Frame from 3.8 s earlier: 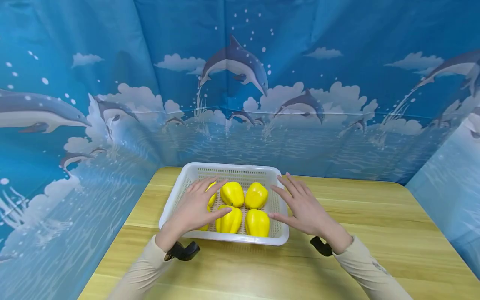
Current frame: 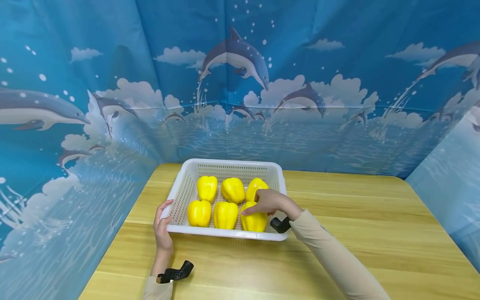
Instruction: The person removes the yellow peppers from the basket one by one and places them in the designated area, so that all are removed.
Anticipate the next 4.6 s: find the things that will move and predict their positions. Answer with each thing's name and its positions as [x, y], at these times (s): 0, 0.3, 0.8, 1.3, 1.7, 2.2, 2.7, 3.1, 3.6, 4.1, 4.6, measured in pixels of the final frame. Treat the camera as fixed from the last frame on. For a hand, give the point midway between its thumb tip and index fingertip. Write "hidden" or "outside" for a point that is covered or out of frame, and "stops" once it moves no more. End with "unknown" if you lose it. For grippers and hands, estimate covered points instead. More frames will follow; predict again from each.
yellow bell pepper: [254, 217] [254, 216] [253, 211] [258, 202] [262, 196] [274, 191] [288, 184] [298, 180] [306, 184] [306, 187] [306, 188]
right hand: [257, 210] [259, 207] [260, 203] [264, 192] [269, 188] [282, 182] [301, 176] [311, 174] [316, 176] [314, 179] [313, 180]

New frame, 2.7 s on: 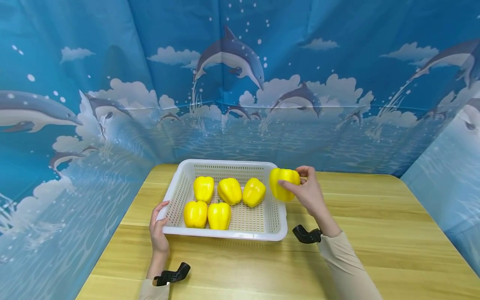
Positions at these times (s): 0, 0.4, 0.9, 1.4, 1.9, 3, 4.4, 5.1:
yellow bell pepper: [284, 184] [294, 180] [302, 184] stops
right hand: [297, 176] [307, 174] [313, 176] [311, 178] [310, 179] [313, 177] [295, 170] [264, 179]

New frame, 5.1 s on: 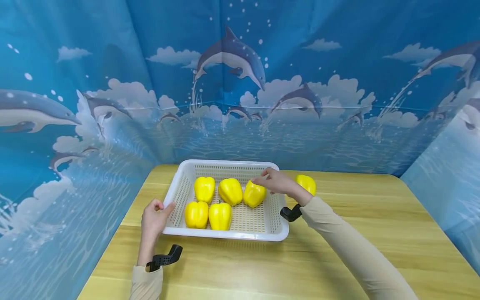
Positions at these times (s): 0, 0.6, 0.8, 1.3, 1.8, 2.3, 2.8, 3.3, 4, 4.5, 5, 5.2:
yellow bell pepper: [254, 193] [254, 193] [253, 193] [253, 192] [251, 192] [252, 190] [252, 184] [254, 178] [266, 167] [293, 163] [320, 166] [327, 169]
right hand: [264, 179] [259, 187] [258, 190] [259, 183] [258, 184] [257, 183] [257, 176] [258, 171] [272, 160] [303, 156] [330, 160] [337, 163]

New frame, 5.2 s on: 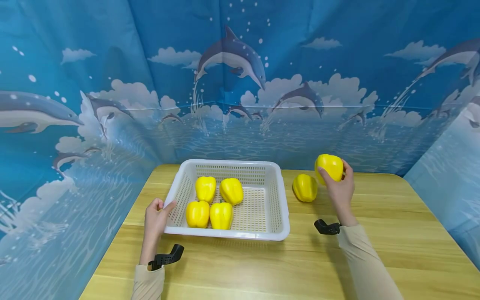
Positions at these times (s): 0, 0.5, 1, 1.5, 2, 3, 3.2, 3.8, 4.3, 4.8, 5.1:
yellow bell pepper: [329, 169] [334, 180] [331, 186] [330, 187] stops
right hand: [338, 163] [345, 173] [342, 181] [340, 182] [342, 184] [327, 166] [308, 167] [260, 189] [241, 198] [231, 204] [228, 207]

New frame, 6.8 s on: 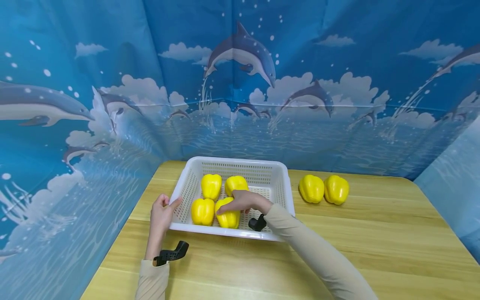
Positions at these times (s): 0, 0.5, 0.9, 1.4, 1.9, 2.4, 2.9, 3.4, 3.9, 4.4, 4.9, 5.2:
yellow bell pepper: [227, 212] [229, 207] [235, 198] [249, 186] [273, 176] [304, 170] [336, 173] [356, 179] [365, 188] [362, 192] stops
right hand: [231, 204] [234, 197] [239, 191] [254, 178] [281, 168] [315, 163] [349, 167] [371, 173] [377, 184] [376, 188] stops

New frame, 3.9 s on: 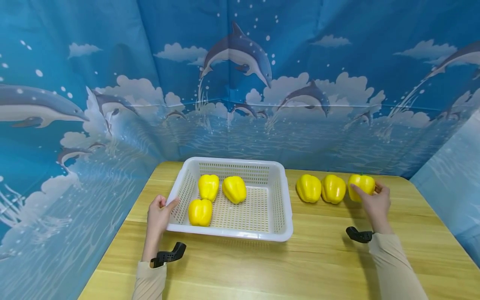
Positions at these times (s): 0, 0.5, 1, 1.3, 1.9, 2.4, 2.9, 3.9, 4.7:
right hand: [373, 183] [372, 188] [371, 187] [371, 188] [372, 181] [330, 167] [283, 172] [240, 180] [238, 184]

